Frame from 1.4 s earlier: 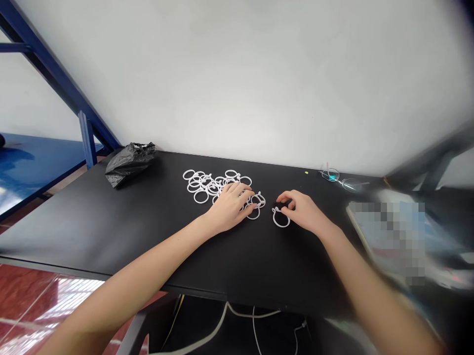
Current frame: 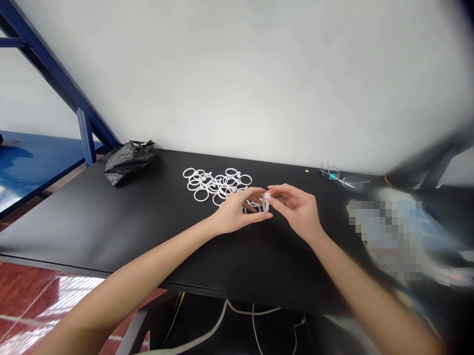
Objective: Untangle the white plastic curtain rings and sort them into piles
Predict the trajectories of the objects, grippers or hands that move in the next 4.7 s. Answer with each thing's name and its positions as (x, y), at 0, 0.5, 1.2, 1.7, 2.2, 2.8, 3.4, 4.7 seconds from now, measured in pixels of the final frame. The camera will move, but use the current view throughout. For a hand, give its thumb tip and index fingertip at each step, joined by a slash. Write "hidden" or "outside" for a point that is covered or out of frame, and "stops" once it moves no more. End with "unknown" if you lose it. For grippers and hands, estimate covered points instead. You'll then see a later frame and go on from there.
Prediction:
pile of white curtain rings: (217, 185) (217, 185) (234, 190) (225, 190) (253, 199) (259, 197) (267, 208) (269, 222)
left hand: (270, 216)/(270, 194) (263, 204)/(264, 197) (226, 189)/(224, 177) (224, 199)/(224, 163) (250, 206)/(252, 189) (257, 201)/(262, 188) (244, 213)/(256, 191) (249, 189)/(248, 190)
right hand: (269, 199)/(267, 191) (268, 197)/(267, 198) (270, 191)/(269, 182) (228, 214)/(225, 175) (247, 210)/(248, 193) (264, 198)/(259, 188) (272, 195)/(270, 187) (269, 203)/(263, 192)

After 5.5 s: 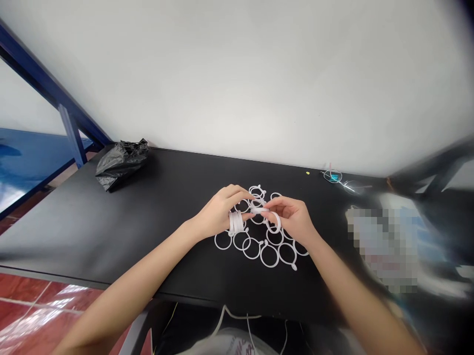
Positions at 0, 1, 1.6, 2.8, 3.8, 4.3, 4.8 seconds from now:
bunch of white curtain rings: (247, 220) (247, 224) (244, 227) (244, 228) (245, 234) (245, 240) (245, 238)
left hand: (255, 217)/(256, 202) (257, 222)/(264, 215) (253, 221)/(258, 210) (264, 225)/(273, 214) (261, 247)/(274, 222) (251, 240)/(268, 225) (252, 238)/(262, 228)
right hand: (261, 215)/(263, 211) (262, 214)/(261, 209) (255, 222)/(255, 216) (234, 250)/(244, 229) (255, 268)/(236, 242) (253, 221)/(248, 256) (238, 237)/(239, 251)

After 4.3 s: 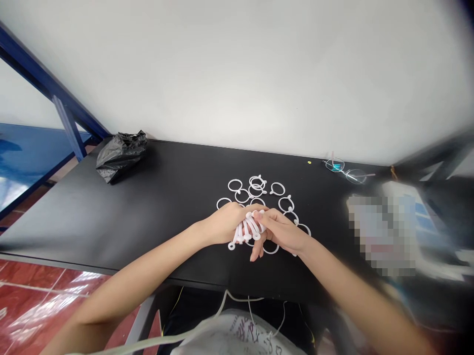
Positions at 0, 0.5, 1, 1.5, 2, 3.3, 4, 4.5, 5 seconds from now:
bunch of white curtain rings: (247, 229) (246, 227) (250, 221) (247, 218) (248, 217) (250, 219) (247, 221) (242, 219) (243, 217)
left hand: (252, 229)/(269, 214) (253, 227)/(263, 217) (252, 227)/(265, 213) (256, 219)/(262, 212) (256, 223)/(264, 215) (247, 221)/(250, 211) (246, 215)/(249, 215) (256, 225)/(256, 215) (258, 228)/(262, 221)
right hand: (254, 210)/(249, 243) (239, 225)/(240, 239) (236, 239)/(243, 238) (236, 248)/(239, 224) (233, 239)/(243, 227) (237, 235)/(244, 237) (253, 222)/(251, 230) (251, 227)/(251, 240) (244, 231)/(245, 238)

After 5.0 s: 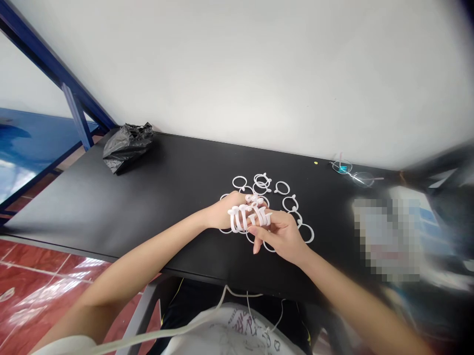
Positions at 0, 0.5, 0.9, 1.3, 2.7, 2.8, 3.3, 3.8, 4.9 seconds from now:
bunch of white curtain rings: (248, 214) (253, 210) (251, 215) (254, 212) (187, 180) stops
bunch of white curtain rings: hidden hidden hidden hidden hidden hidden (262, 239) (254, 224) (266, 222)
left hand: (262, 226)/(265, 219) (259, 211)/(269, 202) (267, 212)/(272, 207) (258, 217)/(268, 208) (199, 186)/(203, 174) (220, 214)/(227, 200) (220, 213)/(230, 210) (238, 218)/(252, 214) (266, 214)/(273, 204)
right hand: (248, 228)/(249, 234) (245, 229)/(248, 232) (246, 235)/(241, 236) (246, 234)/(249, 231) (281, 240)/(277, 232) (279, 236)/(274, 230) (264, 235)/(262, 235) (273, 219)/(267, 219) (266, 212)/(270, 208)

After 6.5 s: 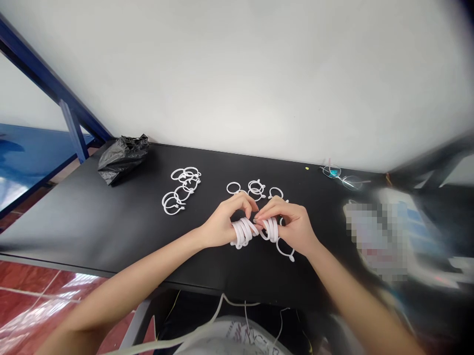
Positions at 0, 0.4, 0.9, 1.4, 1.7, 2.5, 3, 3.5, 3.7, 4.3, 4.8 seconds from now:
bunch of white curtain rings: (254, 232) (250, 235) (241, 226) (229, 208) (236, 218) (251, 222) (252, 224) (243, 216) (241, 212) (250, 213) (249, 221)
left hand: (260, 230)/(247, 220) (258, 233)/(257, 217) (250, 221)/(260, 205) (244, 197)/(258, 193) (256, 216)/(257, 217) (268, 232)/(272, 230) (255, 227)/(259, 221) (256, 230)/(256, 228) (257, 223)/(256, 219) (257, 225)/(258, 229) (261, 231)/(261, 236)
right hand: (257, 224)/(259, 223) (258, 225)/(256, 222) (262, 222)/(250, 221) (246, 236)/(249, 204) (235, 238)/(249, 206) (241, 243)/(246, 199) (246, 242)/(245, 200) (252, 223)/(252, 193) (244, 237)/(256, 195) (244, 229)/(256, 197) (242, 244)/(240, 232)

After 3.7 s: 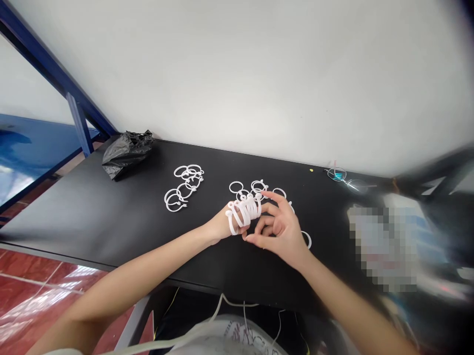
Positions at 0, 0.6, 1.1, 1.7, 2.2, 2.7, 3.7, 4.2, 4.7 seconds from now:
bunch of white curtain rings: (244, 212) (253, 214) (251, 221) (252, 231) (251, 234) (250, 227) (244, 228) (244, 222) (244, 224)
left hand: (259, 224)/(259, 220) (259, 225)/(261, 229) (264, 232)/(263, 237) (257, 234)/(270, 219) (256, 242)/(269, 226) (254, 226)/(251, 229) (250, 223)/(239, 229) (251, 227)/(247, 227) (250, 234)/(262, 218)
right hand: (246, 238)/(259, 195) (247, 229)/(259, 197) (244, 244)/(242, 232) (248, 223)/(244, 246) (255, 224)/(241, 244) (251, 220)/(252, 237) (247, 234)/(257, 247) (249, 226)/(250, 237) (244, 238)/(248, 246)

